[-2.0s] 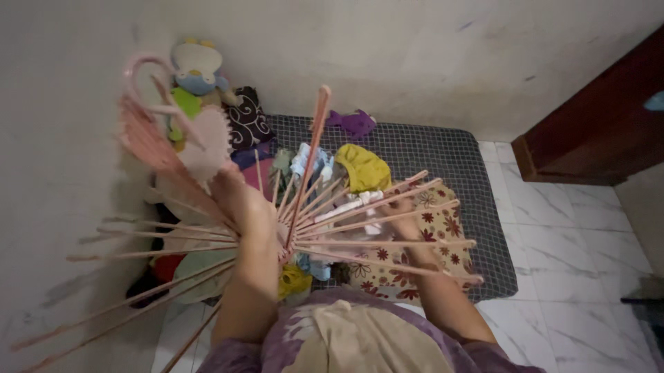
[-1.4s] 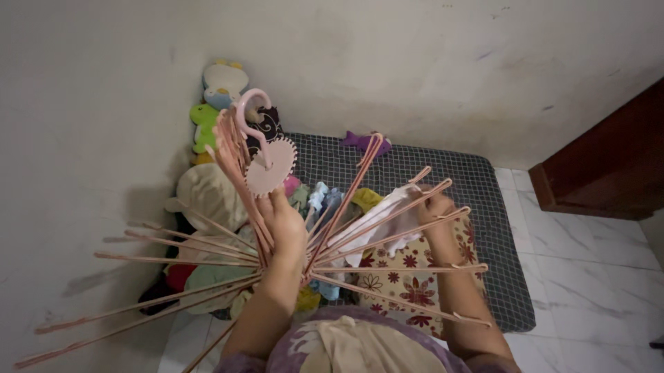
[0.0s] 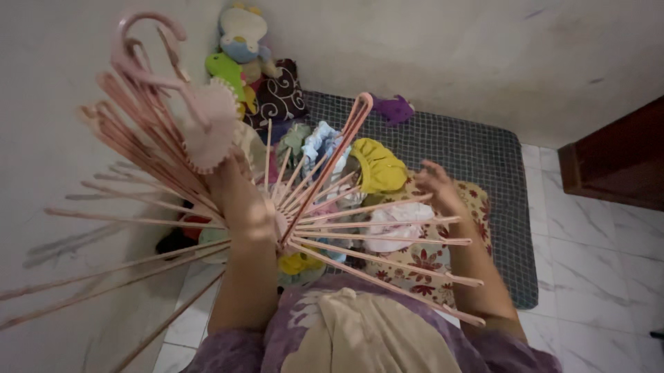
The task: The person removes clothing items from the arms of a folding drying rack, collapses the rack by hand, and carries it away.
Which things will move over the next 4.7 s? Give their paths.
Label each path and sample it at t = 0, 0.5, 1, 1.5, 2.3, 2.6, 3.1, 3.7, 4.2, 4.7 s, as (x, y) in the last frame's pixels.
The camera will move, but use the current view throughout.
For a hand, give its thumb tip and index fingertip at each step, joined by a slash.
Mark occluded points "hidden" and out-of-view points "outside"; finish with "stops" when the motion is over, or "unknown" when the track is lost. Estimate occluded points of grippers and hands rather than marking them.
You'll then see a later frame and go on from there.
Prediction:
pink folding drying rack: (268, 224) (266, 224) (287, 205) (299, 194) (301, 192) (294, 206) (291, 209) (293, 204) (297, 199) (271, 197)
pale mint-white garment: hidden hidden hidden (402, 176) (403, 204) (396, 199) (380, 199) hidden hidden hidden
mustard yellow garment: (379, 166) (373, 179) (402, 198) (432, 205) hidden hidden hidden hidden (402, 242) (419, 222)
periwinkle blue garment: hidden hidden hidden (453, 159) (445, 198) (432, 184) (410, 168) (415, 209) (422, 201) (430, 193)
light blue patterned garment: (324, 145) (320, 156) (355, 161) (392, 151) hidden hidden hidden (378, 184) (386, 172) (390, 165)
sage green garment: (294, 140) (290, 149) (333, 144) (374, 134) hidden hidden hidden (364, 164) (383, 147) (373, 132)
small blue clothes clip: hidden hidden hidden (423, 164) (414, 181) (399, 177) (393, 179) hidden hidden hidden
left hand: (223, 154)/(219, 146) (270, 106)/(185, 81) (276, 138)/(266, 132) (300, 260)/(307, 212) (369, 202)/(369, 180) (374, 195)/(350, 161) (343, 172)/(338, 156) (330, 158)/(328, 146) (327, 169)/(325, 154) (256, 174)/(243, 163)
right hand: (434, 166)/(428, 161) (335, 224)/(316, 181) (323, 227)/(305, 181) (331, 218)/(329, 176) (321, 219)/(322, 188) (317, 215)/(316, 185) (309, 211)/(307, 182) (328, 235)/(329, 206) (362, 223)/(346, 185) (357, 204)/(355, 194)

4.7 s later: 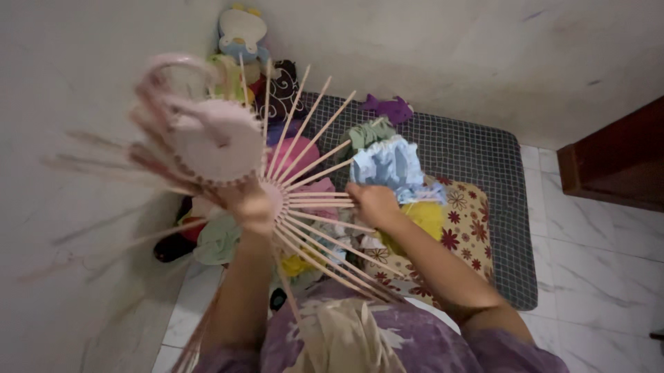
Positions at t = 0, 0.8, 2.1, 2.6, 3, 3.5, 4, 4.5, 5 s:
pink folding drying rack: (268, 199) (262, 229) (240, 241) (244, 232) (254, 220) (260, 221) (264, 219) (262, 223) (255, 233)
pale mint-white garment: hidden hidden (335, 187) (354, 186) (359, 193) (405, 166) (381, 176) (388, 184) (443, 157)
mustard yellow garment: (417, 223) (444, 215) (386, 177) (390, 206) (406, 193) (429, 190) (418, 204) (411, 217) (411, 214)
periwinkle blue garment: (427, 194) (433, 176) (347, 148) (370, 155) (382, 151) (409, 146) (394, 151) (387, 158) (360, 170)
light blue patterned garment: (387, 166) (378, 160) (304, 135) (330, 136) (333, 127) (351, 130) (350, 126) (346, 134) (340, 140)
sage green garment: (370, 133) (353, 132) (278, 117) (300, 113) (305, 110) (325, 104) (323, 104) (322, 109) (313, 117)
small blue clothes clip: hidden hidden (356, 155) (379, 171) (362, 179) (358, 180) (354, 181) (345, 187) (336, 189)
left hand: (253, 176)/(239, 165) (333, 227)/(324, 209) (301, 207)/(291, 199) (308, 209)/(302, 195) (317, 203)/(312, 189) (323, 202)/(320, 189) (328, 205)/(322, 188) (325, 209)/(320, 191) (321, 214)/(313, 197)
right hand: (355, 205)/(353, 195) (357, 210)/(353, 202) (354, 178)/(361, 142) (383, 173)/(382, 161) (368, 188)/(367, 176) (358, 197)/(352, 171) (398, 175)/(407, 174) (416, 169)/(418, 164) (499, 144)/(499, 140)

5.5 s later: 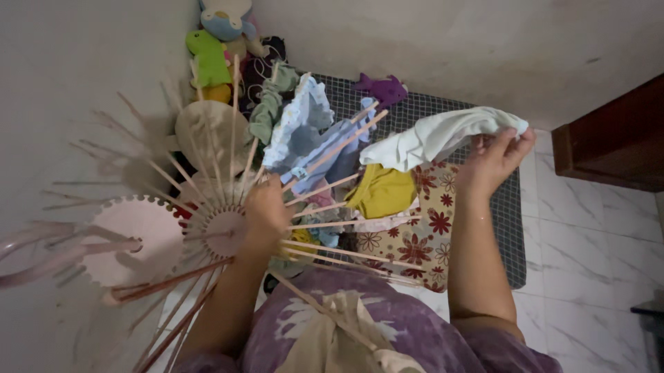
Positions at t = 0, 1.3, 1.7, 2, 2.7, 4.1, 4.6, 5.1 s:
pink folding drying rack: (226, 232) (221, 232) (226, 227) (226, 228) (229, 230) (234, 233) (237, 228) (242, 226)
mustard yellow garment: (384, 192) (379, 180) (374, 184) (381, 191) (398, 189) (385, 198) (356, 193) (386, 199)
white garment with pink print: hidden (352, 141) (357, 138) (358, 147) (361, 150) (367, 150) (368, 141) (366, 150)
periwinkle blue garment: (334, 150) (310, 143) (319, 139) (317, 138) (319, 147) (313, 153) (315, 147) (320, 151)
light blue patterned garment: (297, 124) (283, 112) (293, 109) (293, 108) (299, 109) (303, 111) (306, 108) (310, 111)
sage green garment: (270, 102) (254, 97) (265, 95) (264, 94) (270, 95) (270, 100) (272, 97) (280, 101)
small blue clothes clip: (298, 174) (278, 163) (281, 162) (281, 165) (284, 167) (290, 171) (291, 167) (297, 166)
left hand: (295, 205)/(281, 188) (282, 193)/(266, 177) (290, 190)/(271, 167) (288, 188)/(271, 164) (291, 195)/(273, 170) (299, 196)/(281, 171) (298, 194)/(278, 166) (305, 195)/(285, 168)
right hand: (513, 131)/(518, 125) (408, 193)/(405, 185) (385, 187)/(382, 169) (395, 183)/(398, 176) (425, 162)/(420, 167) (409, 192)/(403, 177) (377, 190)/(372, 176) (407, 166)/(399, 167)

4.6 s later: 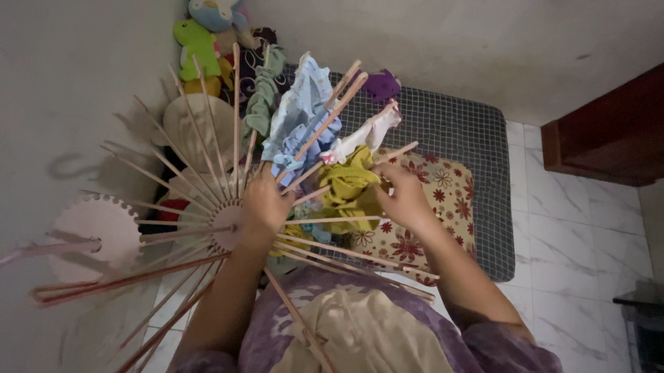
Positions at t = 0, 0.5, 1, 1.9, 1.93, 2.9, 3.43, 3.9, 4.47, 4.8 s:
pink folding drying rack: (229, 226) (234, 224) (241, 221) (233, 218) (233, 217) (237, 221) (242, 220) (244, 215) (243, 217) (242, 222)
mustard yellow garment: (351, 190) (383, 189) (407, 171) (357, 187) (356, 186) (363, 169) (383, 159) (380, 169) (408, 163) (404, 174)
white garment with pink print: (363, 136) (361, 145) (363, 144) (332, 166) (332, 166) (335, 172) (343, 169) (346, 169) (359, 155) (358, 158)
periwinkle blue garment: (309, 142) (314, 147) (315, 147) (313, 150) (313, 149) (317, 155) (322, 156) (326, 154) (321, 159) (320, 161)
light blue patterned garment: (300, 102) (304, 105) (310, 103) (303, 117) (303, 117) (312, 120) (317, 120) (321, 119) (320, 121) (316, 124)
sage green garment: (265, 90) (273, 94) (279, 93) (274, 103) (274, 102) (280, 106) (287, 106) (291, 106) (291, 108) (287, 111)
small blue clothes clip: (284, 163) (291, 162) (299, 160) (305, 163) (305, 163) (307, 170) (310, 170) (314, 167) (311, 172) (310, 174)
left hand: (291, 191)/(271, 162) (299, 192)/(279, 164) (297, 188)/(281, 162) (285, 185)/(284, 173) (285, 185)/(283, 171) (290, 193)/(287, 176) (294, 191)/(292, 172) (296, 188)/(296, 169) (294, 189)/(295, 170) (295, 195)/(293, 174)
right hand: (373, 187)/(367, 172) (402, 162)/(394, 163) (400, 177)/(418, 129) (370, 173)/(358, 139) (370, 173)/(360, 137) (368, 177)/(387, 138) (388, 174)/(412, 135) (387, 180)/(393, 156) (423, 171)/(436, 135) (425, 162)/(449, 139)

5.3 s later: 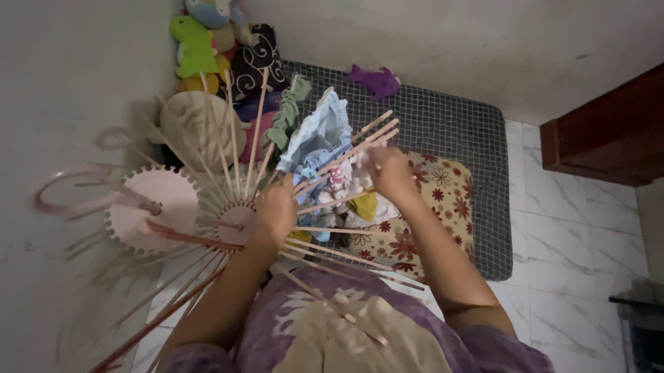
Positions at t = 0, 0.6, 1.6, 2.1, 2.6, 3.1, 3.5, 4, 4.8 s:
pink folding drying rack: (238, 225) (238, 225) (246, 221) (242, 227) (195, 196) (190, 181) (211, 198) (247, 188) (266, 198)
white garment with pink print: (348, 174) (449, 119) (398, 194) (372, 184) (336, 117) (354, 154) (398, 196) (378, 212) (378, 212)
periwinkle blue garment: (320, 163) (321, 171) (320, 177) (447, 121) (423, 158) (400, 185) stops
light blue patterned garment: (319, 126) (309, 135) (317, 151) (309, 157) (284, 138) (299, 126) (329, 142) (373, 151) (407, 165)
sage green garment: (288, 110) (283, 122) (304, 128) (296, 132) (266, 99) (290, 100) (313, 102) (368, 124) (382, 146)
left hand: (293, 199)/(291, 182) (285, 198)/(289, 183) (299, 194)/(302, 185) (291, 197)/(295, 188) (252, 160)/(253, 148) (250, 170)/(259, 156) (265, 174)/(271, 157) (299, 191)/(309, 175) (310, 212)/(326, 193)
right hand: (367, 160)/(369, 156) (509, 111)/(510, 97) (350, 150)/(355, 146) (545, 125)/(550, 111) (428, 116)/(426, 118) (388, 124)/(385, 116) (433, 133)/(446, 117) (414, 131)/(424, 120) (456, 150)/(459, 148)

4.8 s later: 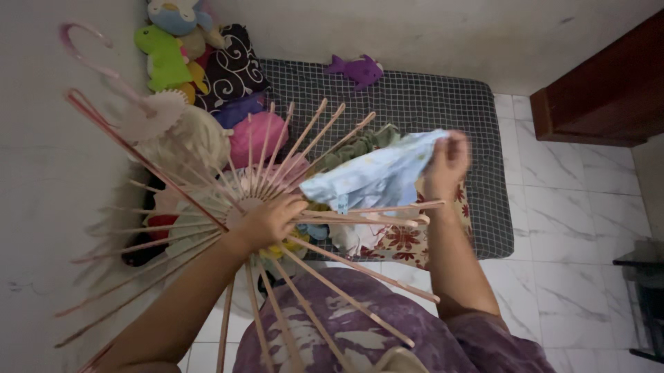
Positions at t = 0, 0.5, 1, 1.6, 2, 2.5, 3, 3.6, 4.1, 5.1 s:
pink folding drying rack: (245, 214) (251, 218) (245, 225) (281, 246) (287, 268) (277, 280) (284, 275) (289, 276) (291, 272) (303, 265)
light blue patterned garment: (379, 174) (367, 191) (464, 157) (473, 169) (371, 224) stops
sage green garment: (361, 147) (361, 161) (347, 165) (336, 135) (347, 145) (357, 168) (349, 186) (392, 145) (368, 183) (414, 164)
small blue clothes clip: hidden hidden (334, 224) (295, 191) (298, 199) (291, 219) (304, 215) (316, 219) (321, 213) (340, 218)
left hand: (293, 224)/(307, 202) (300, 229)/(315, 209) (302, 231)/(302, 209) (306, 211)/(305, 209) (316, 221)/(315, 224) (325, 244)/(317, 252) (318, 241)/(311, 250) (331, 241)/(322, 250) (331, 239)/(322, 248) (350, 237)/(341, 247)
right hand: (439, 142)/(442, 139) (394, 167)/(392, 163) (553, 160)/(546, 149) (504, 139)/(525, 128) (365, 156)/(380, 137) (377, 130)/(384, 124) (365, 151)/(367, 148) (452, 62)/(455, 60) (390, 140)/(387, 127) (428, 142)/(441, 130)

